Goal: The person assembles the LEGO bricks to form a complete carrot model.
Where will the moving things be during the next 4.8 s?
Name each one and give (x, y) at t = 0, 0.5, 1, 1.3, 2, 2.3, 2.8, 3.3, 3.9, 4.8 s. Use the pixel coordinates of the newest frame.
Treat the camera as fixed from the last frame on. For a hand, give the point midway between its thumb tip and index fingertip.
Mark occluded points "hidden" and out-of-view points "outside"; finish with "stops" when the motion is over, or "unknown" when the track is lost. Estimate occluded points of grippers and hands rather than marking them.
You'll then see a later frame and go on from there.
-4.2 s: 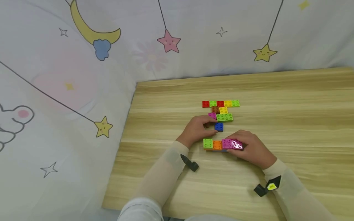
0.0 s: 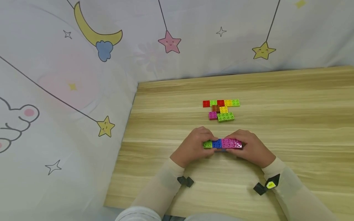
lime green LEGO brick: (230, 117) (230, 117) (230, 117) (230, 117) (230, 117) (230, 117) (230, 117) (235, 118) (231, 135) (230, 136)
right hand: (221, 145) (221, 145) (222, 145) (229, 134) (228, 118) (226, 117) (226, 117) (229, 119) (226, 136) (225, 138)

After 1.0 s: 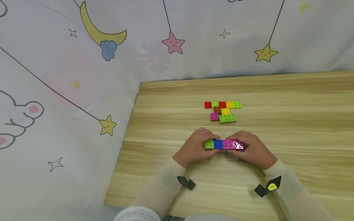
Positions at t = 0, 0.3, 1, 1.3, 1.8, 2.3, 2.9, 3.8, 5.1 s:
lime green LEGO brick: (231, 118) (231, 118) (231, 118) (231, 118) (231, 118) (237, 119) (233, 136) stops
right hand: (223, 146) (230, 136) (230, 119) (228, 119) (227, 119) (231, 120) (228, 138) stops

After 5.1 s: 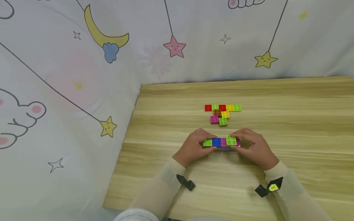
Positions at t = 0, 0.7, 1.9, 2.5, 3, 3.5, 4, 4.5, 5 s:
magenta LEGO brick: (214, 120) (214, 120) (214, 120) (213, 121) (217, 139) (220, 141) stops
left hand: (214, 143) (207, 132) (210, 120) (208, 122) (212, 138) (216, 142) stops

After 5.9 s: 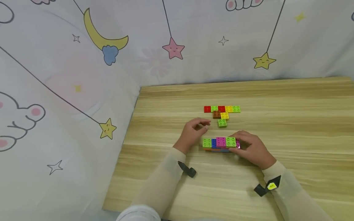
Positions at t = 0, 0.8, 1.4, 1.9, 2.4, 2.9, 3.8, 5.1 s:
lime green LEGO brick: (222, 123) (223, 123) (222, 122) (209, 129) (210, 139) (213, 141) stops
left hand: (206, 124) (217, 123) (217, 123) (205, 129) (206, 141) (208, 143) (208, 145) (210, 141)
right hand: (224, 144) (224, 144) (225, 144) (225, 144) (225, 144) (225, 144) (225, 144) (228, 138)

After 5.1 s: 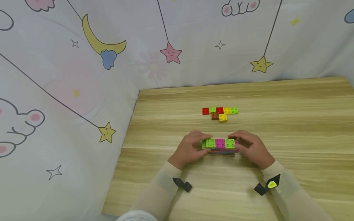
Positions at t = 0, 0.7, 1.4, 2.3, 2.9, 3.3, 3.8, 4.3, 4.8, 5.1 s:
yellow LEGO brick: (223, 118) (223, 118) (222, 119) (226, 140) stops
left hand: (208, 144) (208, 145) (208, 145) (207, 145) (207, 145) (207, 145) (207, 145) (208, 145) (207, 142) (199, 130)
right hand: (226, 140) (225, 122) (220, 119) (225, 142) (222, 144) stops

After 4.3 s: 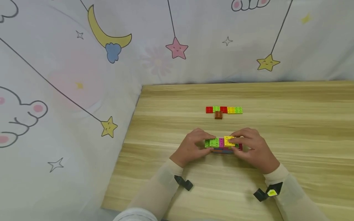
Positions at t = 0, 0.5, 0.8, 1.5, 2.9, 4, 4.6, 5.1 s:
brown LEGO brick: (218, 115) (218, 115) (218, 115) (218, 115) (213, 135) (220, 141) stops
left hand: (212, 144) (210, 140) (203, 128) (213, 115) (208, 135) (216, 144) stops

